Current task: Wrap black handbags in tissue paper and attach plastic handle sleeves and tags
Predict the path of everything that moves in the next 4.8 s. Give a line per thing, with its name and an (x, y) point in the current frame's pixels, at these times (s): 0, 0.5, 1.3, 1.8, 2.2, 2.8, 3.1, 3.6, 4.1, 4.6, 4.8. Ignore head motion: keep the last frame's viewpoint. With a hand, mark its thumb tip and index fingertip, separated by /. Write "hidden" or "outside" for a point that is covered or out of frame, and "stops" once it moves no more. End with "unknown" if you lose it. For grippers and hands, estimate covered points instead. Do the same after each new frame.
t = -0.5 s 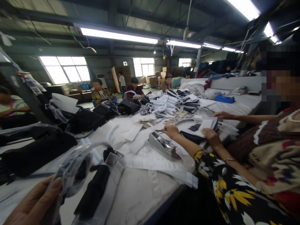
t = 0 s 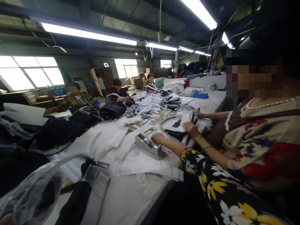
small paper strip: hidden (134, 130) (98, 157) (16, 219) (14, 224) (26, 223) outside outside outside outside outside
right hand: (151, 141)/(151, 138) (136, 137)/(139, 140) (37, 221)/(44, 224) (26, 213)/(39, 221) (53, 215)/(42, 219) (33, 223)/(43, 222) outside outside outside outside outside

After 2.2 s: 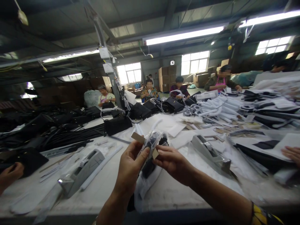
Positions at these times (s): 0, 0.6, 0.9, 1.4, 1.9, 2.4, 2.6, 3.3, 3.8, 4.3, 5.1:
small paper strip: (144, 143) (147, 145) (144, 150) (145, 150) (140, 149) (143, 149) (143, 147) (138, 150) (138, 150) (140, 149) (144, 148)
piece of clear tape: hidden hidden hidden hidden hidden hidden hidden hidden hidden (228, 166) (148, 152)
left hand: (150, 147)/(146, 140) (147, 151)/(147, 146) (145, 151)/(145, 143) (143, 155)/(143, 143) (140, 152)/(139, 144) (139, 157)/(139, 142) (140, 157)/(138, 142) (144, 149)/(137, 143) (142, 149)/(134, 143) unknown
right hand: (158, 149)/(151, 149) (151, 147)/(149, 150) (148, 149)/(148, 153) (149, 155)/(144, 160) (144, 149)/(144, 156) (144, 148)/(144, 156) (144, 153)/(144, 158) (162, 146)/(161, 147) (219, 148)/(218, 156) (231, 164)/(231, 167) (150, 154)/(151, 158)

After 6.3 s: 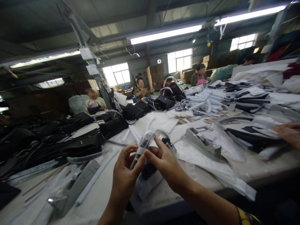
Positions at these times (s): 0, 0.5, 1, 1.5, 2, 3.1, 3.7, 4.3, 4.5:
black handbag wrapped in tissue paper: (148, 172) (148, 169) (156, 169) (167, 160) (157, 177) stops
small paper strip: (141, 151) (142, 154) (152, 147) (165, 149) (155, 147) (155, 147) hidden hidden hidden
hang tag with string: hidden hidden hidden hidden (124, 140) (142, 125) (160, 141) (168, 165) (168, 166)
left hand: (144, 155)/(136, 149) (141, 192)/(133, 176) (133, 147)/(132, 147) (141, 142)/(140, 141) (127, 127)/(127, 129) (150, 119)/(144, 121) (143, 125)/(143, 128) (125, 119)/(133, 124) (135, 125)/(148, 137)
right hand: (146, 152)/(148, 135) (143, 148)/(146, 133) (154, 143)/(153, 135) (169, 153)/(168, 140) (171, 144)/(169, 136) (143, 114)/(138, 115) (162, 139)/(159, 129) (161, 156)/(151, 139) (165, 150)/(155, 134)

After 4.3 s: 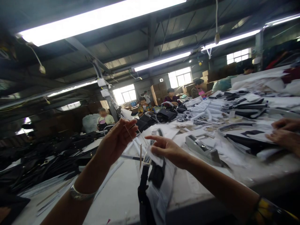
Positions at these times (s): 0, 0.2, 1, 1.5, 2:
hang tag with string: (155, 154) (153, 153) (159, 170) (154, 177) (154, 179)
left hand: (124, 121)/(127, 123) (129, 123)/(136, 129) (134, 161)/(139, 166) (152, 172)/(154, 177) (146, 172)/(149, 174)
right hand: (150, 149)/(145, 139) (152, 142)/(147, 134) (163, 171)/(165, 178) (153, 173)/(155, 180) (153, 175)/(153, 179)

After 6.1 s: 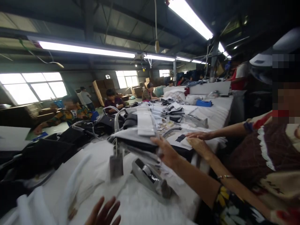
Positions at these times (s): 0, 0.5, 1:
right hand: (151, 137)/(148, 132) (152, 135)/(153, 133) (108, 191)/(102, 187)

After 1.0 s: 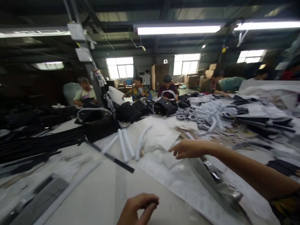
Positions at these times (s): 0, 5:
right hand: (178, 159)/(169, 153) (169, 176)/(162, 178)

